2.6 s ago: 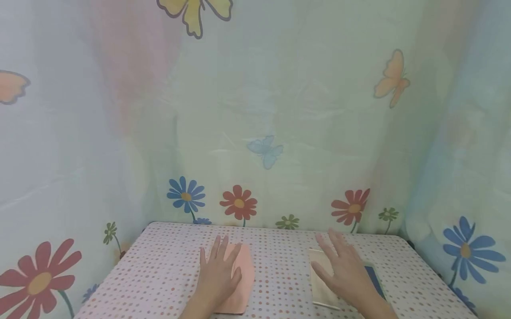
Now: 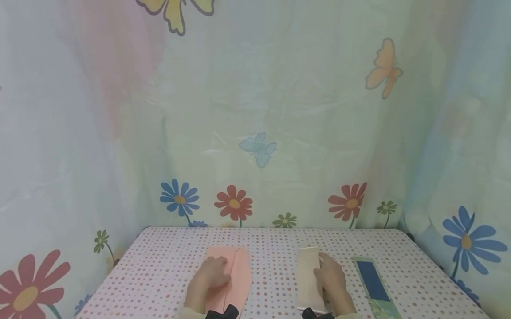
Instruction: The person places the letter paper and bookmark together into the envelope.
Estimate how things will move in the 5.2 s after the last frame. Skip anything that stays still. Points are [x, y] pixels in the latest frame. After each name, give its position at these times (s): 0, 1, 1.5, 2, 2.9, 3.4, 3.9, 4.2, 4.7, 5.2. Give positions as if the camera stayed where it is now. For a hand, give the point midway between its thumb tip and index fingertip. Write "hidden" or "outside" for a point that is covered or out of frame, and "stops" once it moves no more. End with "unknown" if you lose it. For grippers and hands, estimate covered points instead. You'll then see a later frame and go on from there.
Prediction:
cream folded letter paper: [310, 278] [301, 278] [294, 271] [285, 266] [260, 282] [259, 282] [257, 275] [255, 277] [257, 266] [251, 272]
right hand: [331, 261] [323, 261] [319, 256] [314, 252] [284, 263] [273, 270] [275, 263] [276, 264] [278, 261] [259, 278]

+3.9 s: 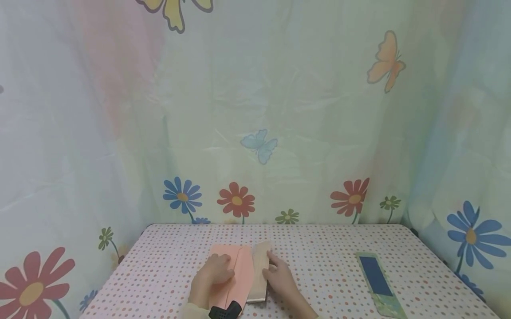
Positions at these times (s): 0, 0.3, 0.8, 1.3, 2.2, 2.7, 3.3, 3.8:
cream folded letter paper: [259, 271] [258, 273] [260, 263] [253, 269] [246, 272] stops
right hand: [277, 260] [278, 261] [281, 257] [262, 274] [247, 290] unknown

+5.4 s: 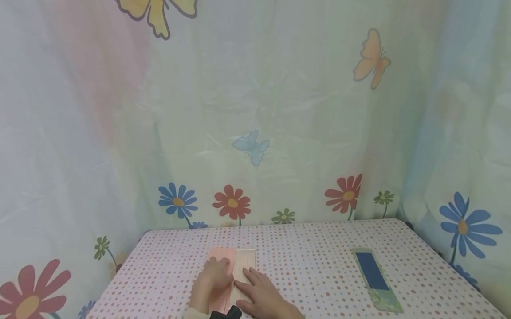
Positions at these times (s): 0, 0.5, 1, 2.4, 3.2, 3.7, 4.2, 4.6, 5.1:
left hand: [241, 269] [241, 269] [240, 269] [242, 267] [241, 264] [240, 261] stops
right hand: [245, 292] [245, 292] [253, 278] [261, 268] [264, 269] [262, 268] [268, 269] [262, 271] [272, 267]

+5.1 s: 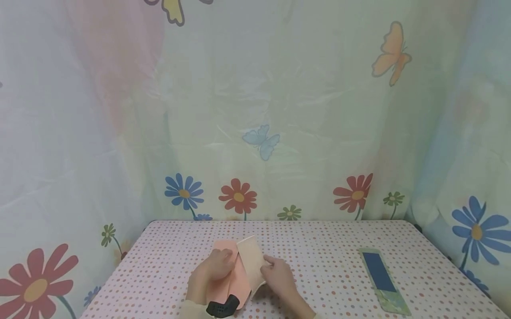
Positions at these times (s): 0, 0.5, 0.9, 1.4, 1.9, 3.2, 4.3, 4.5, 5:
cream folded letter paper: [252, 263] [259, 263] [255, 263] [246, 266] [248, 268] [240, 275] stops
right hand: [276, 263] [284, 263] [277, 262] [265, 269] [269, 271] [255, 281] [270, 264] [304, 247] [384, 251]

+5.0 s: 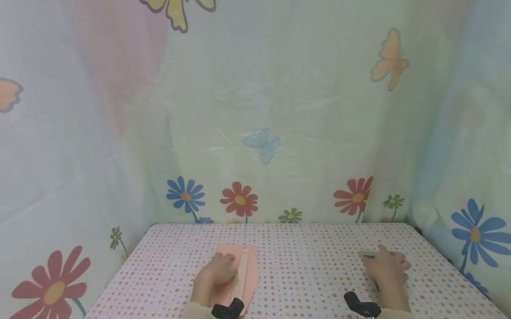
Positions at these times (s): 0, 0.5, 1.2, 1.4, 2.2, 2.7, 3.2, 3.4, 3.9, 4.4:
blue and green bookmark: [375, 276] [380, 278] [380, 279] [380, 279] [376, 278] [370, 279] [362, 275] [359, 273] [352, 272] [349, 270]
right hand: [384, 253] [402, 275] [400, 278] [398, 277] [392, 273] [390, 269] [383, 264] [381, 263] [374, 260] [370, 258]

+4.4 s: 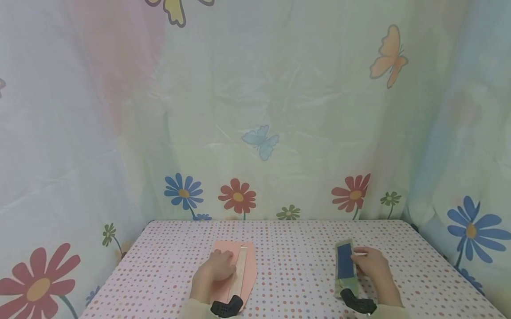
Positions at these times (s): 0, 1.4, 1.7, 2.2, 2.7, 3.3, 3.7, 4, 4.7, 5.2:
blue and green bookmark: [346, 267] [319, 257] [315, 254] [309, 253] [299, 253] [292, 255] [282, 257] [275, 258] [260, 268] [256, 269]
right hand: [367, 255] [343, 245] [339, 241] [332, 240] [321, 239] [314, 241] [306, 244] [298, 249] [282, 259] [277, 264]

